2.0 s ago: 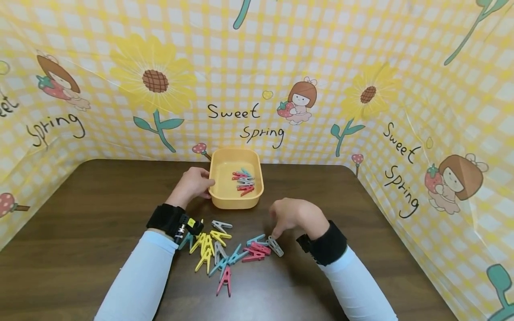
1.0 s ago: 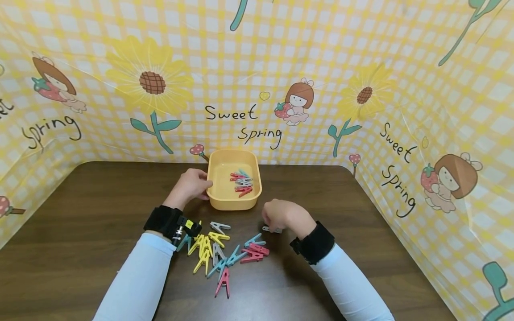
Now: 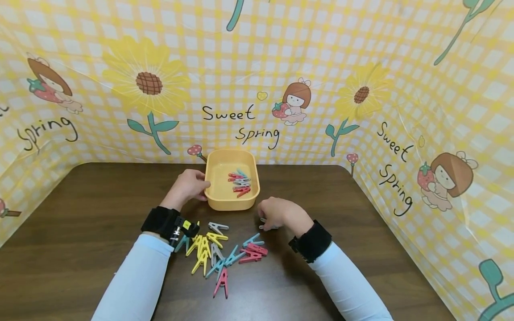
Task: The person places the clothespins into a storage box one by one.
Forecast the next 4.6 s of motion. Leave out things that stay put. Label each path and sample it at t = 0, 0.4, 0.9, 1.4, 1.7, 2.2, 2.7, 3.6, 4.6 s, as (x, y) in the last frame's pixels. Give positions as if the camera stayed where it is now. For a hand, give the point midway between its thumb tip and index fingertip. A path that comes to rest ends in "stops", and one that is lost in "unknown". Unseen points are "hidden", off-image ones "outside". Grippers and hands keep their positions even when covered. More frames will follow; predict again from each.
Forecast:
gray clothespin: (263, 223) (263, 223) (263, 224) (263, 221) (258, 204) (236, 184) (238, 187) (242, 194) (242, 194)
right hand: (255, 224) (255, 225) (254, 226) (254, 223) (249, 204) (230, 188) (235, 193) (237, 177) (233, 195)

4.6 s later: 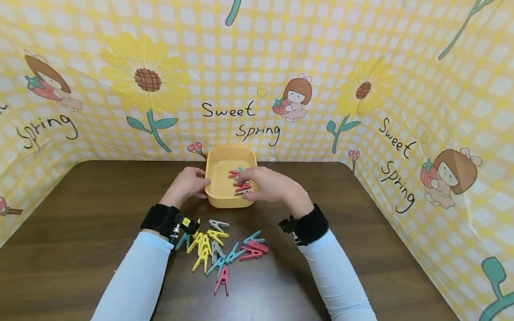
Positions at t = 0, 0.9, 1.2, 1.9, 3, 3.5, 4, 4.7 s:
red clothespin: (257, 246) (257, 248) (259, 243) (259, 239) (236, 183) (237, 189) (242, 186) (242, 186)
right hand: (233, 192) (244, 242) (244, 244) (243, 240) (226, 186) (233, 193) (237, 157) (245, 177)

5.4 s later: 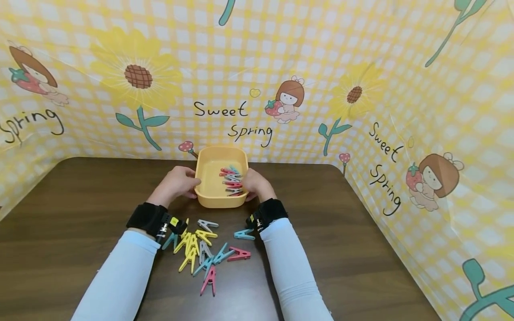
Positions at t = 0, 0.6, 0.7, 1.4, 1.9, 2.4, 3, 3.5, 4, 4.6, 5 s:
yellow clothespin: (184, 228) (184, 228) (184, 228) (179, 229) (178, 231) (185, 193) (208, 177) (213, 191) stops
left hand: (191, 178) (174, 199) (173, 209) (175, 226) (172, 229) (175, 196) (201, 179) (202, 192) (205, 192) (206, 184) (192, 184)

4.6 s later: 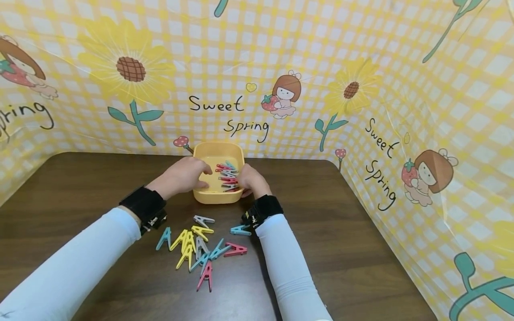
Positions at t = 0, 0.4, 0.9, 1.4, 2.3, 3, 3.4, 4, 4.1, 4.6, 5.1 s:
blue clothespin: (165, 238) (165, 238) (165, 238) (164, 241) (165, 238) (187, 207) (203, 173) (209, 179) (209, 180) (212, 188) (212, 188)
left hand: (202, 180) (187, 180) (163, 232) (160, 247) (163, 242) (182, 208) (199, 175) (204, 179) (204, 180) (205, 181) (212, 182)

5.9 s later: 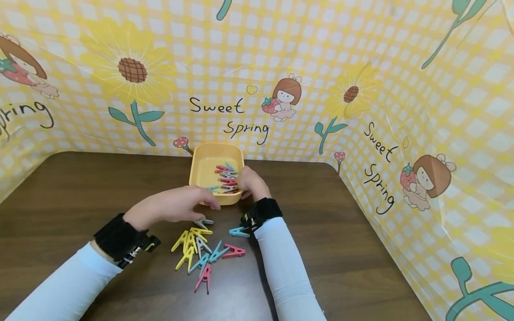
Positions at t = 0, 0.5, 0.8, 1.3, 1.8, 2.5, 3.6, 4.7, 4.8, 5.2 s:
gray clothespin: (203, 223) (205, 223) (206, 223) (207, 225) (209, 226) (210, 227) (213, 177) (211, 183) stops
left hand: (205, 215) (202, 222) (204, 226) (204, 227) (205, 227) (208, 228) (201, 176) (207, 180) (209, 181) (211, 178)

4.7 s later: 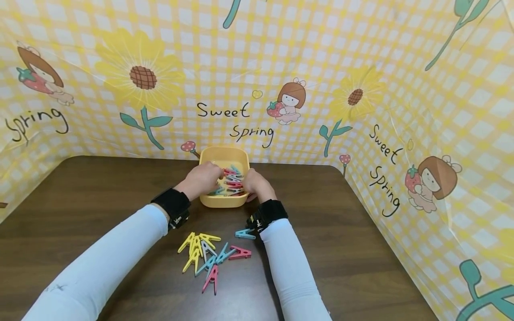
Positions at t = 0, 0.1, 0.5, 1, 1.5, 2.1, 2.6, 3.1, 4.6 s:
left hand: (213, 183) (215, 183) (218, 180) (201, 203) (184, 236) (182, 248) (177, 250) (180, 256) (183, 245)

